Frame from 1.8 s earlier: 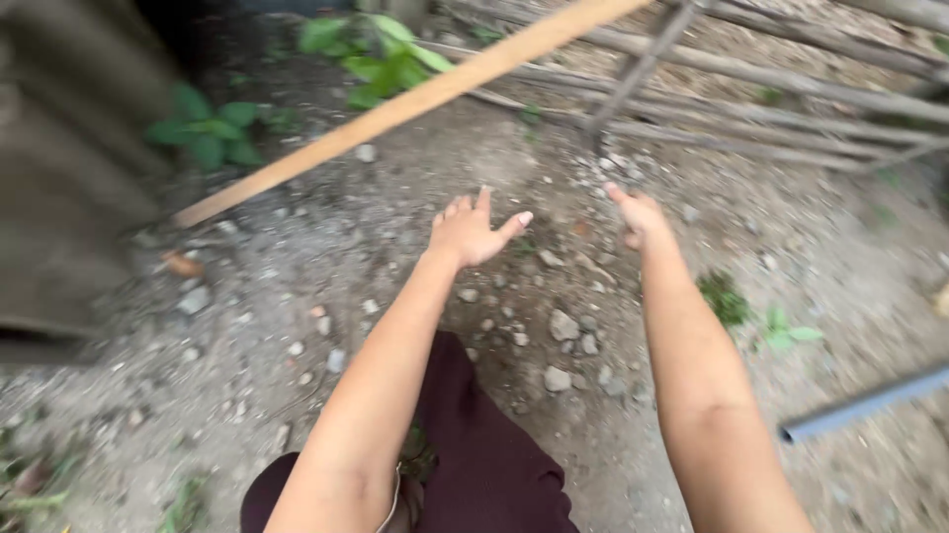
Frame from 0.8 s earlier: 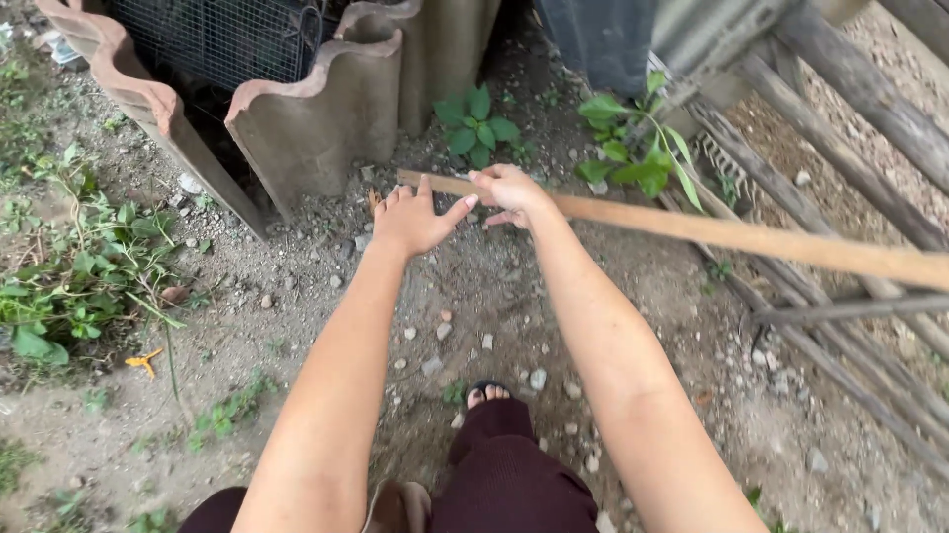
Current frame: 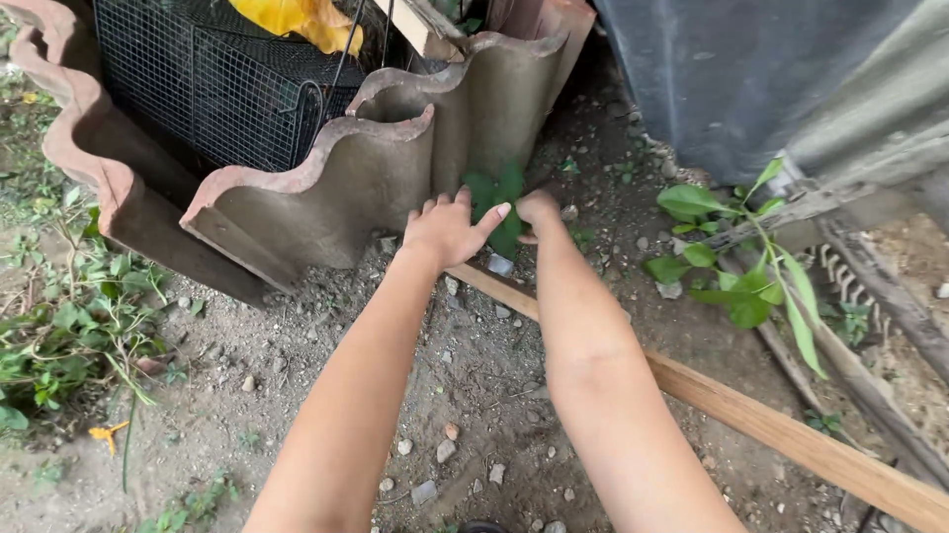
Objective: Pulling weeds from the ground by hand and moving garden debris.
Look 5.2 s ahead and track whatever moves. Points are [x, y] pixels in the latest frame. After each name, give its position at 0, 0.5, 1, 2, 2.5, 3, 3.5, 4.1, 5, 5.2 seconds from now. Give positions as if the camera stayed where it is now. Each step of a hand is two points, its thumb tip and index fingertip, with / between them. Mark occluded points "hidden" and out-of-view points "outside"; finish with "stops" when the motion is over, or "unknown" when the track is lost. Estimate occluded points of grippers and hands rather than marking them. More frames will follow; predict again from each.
long wooden plank: [704, 394] [704, 394] [704, 394] [704, 394] [704, 394] outside outside outside outside outside
small broad-leaved green weed: [500, 207] [496, 220] [497, 195] outside outside hidden hidden hidden hidden hidden
left hand: [505, 213]/[459, 189] [495, 208]/[454, 189] [486, 223]/[444, 215] outside outside outside/[801, 515] outside outside outside outside
right hand: [511, 205]/[514, 211] [508, 207]/[515, 207] [531, 219]/[532, 222] outside outside outside outside outside unknown

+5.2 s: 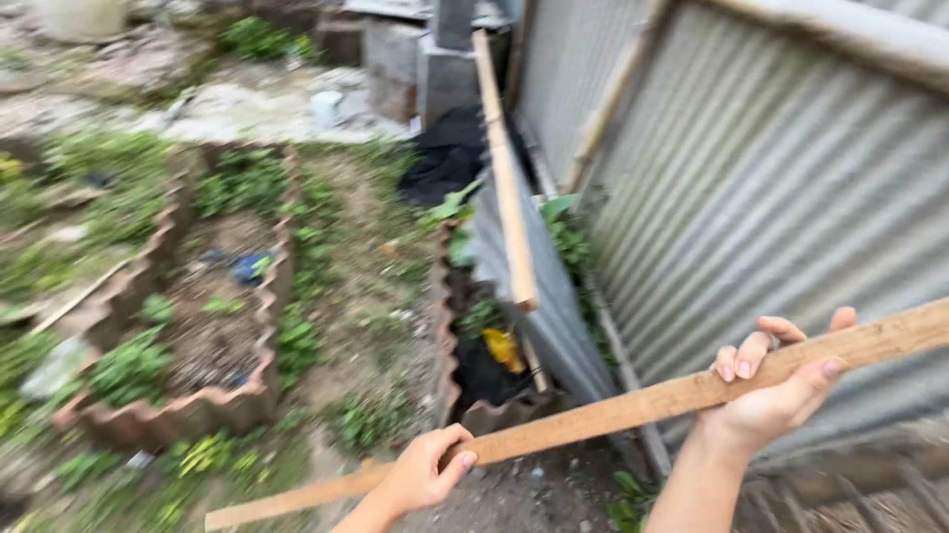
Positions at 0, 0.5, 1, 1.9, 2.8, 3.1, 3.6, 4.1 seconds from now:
long wooden plank: [630, 410] [389, 362] [107, 238] outside outside outside outside outside
left hand: [472, 457]/[467, 451] [234, 526]/[240, 528] outside outside outside outside outside outside
right hand: [838, 374]/[842, 331] [436, 299]/[447, 265] [60, 178]/[69, 143] outside outside outside outside outside/[9, 380]

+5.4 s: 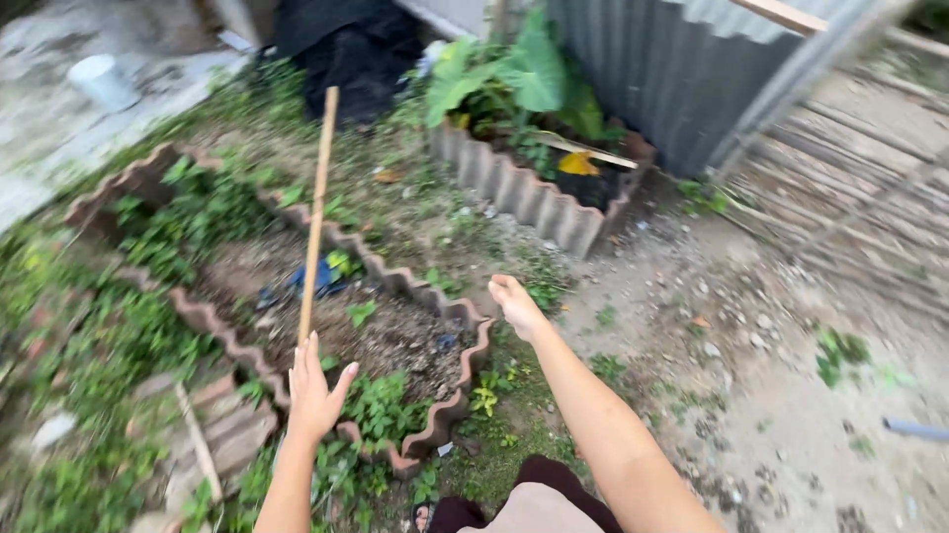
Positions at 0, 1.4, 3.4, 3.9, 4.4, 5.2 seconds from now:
blue-gray corrugated metal sheet with wooden batten: [675, 74] [675, 74] outside outside outside outside
left hand: [354, 368]/[309, 335] [691, 246]/[673, 216] outside unknown
right hand: [491, 285]/[493, 279] [773, 314]/[764, 313] [774, 19]/outside outside outside outside

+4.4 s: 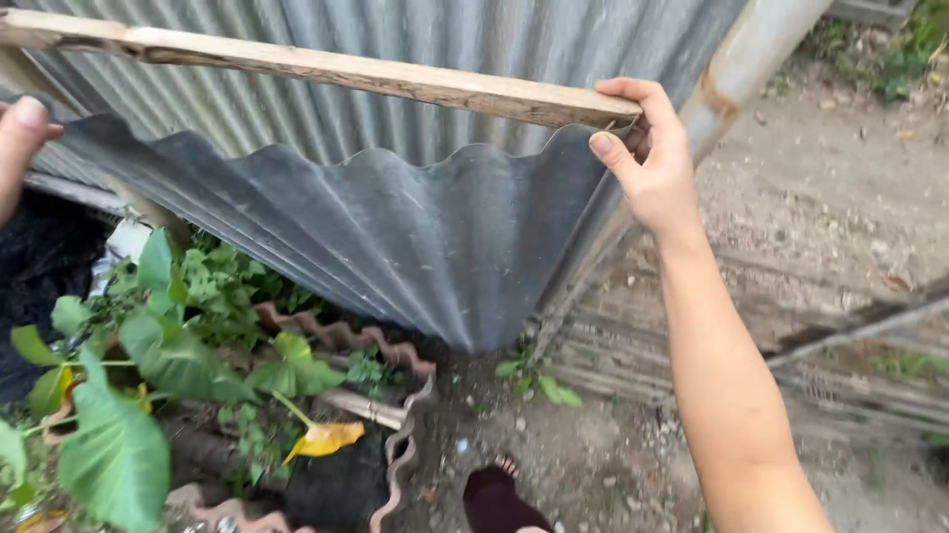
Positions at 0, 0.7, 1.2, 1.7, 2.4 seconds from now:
blue-gray corrugated metal sheet with wooden batten: [385, 230] [423, 66] [399, 75] [402, 82] [363, 47]
right hand: [590, 133]/[607, 87] [602, 48]/[649, 3] [581, 108]/[611, 77] [561, 116]/[611, 89] [548, 159]/[567, 145]

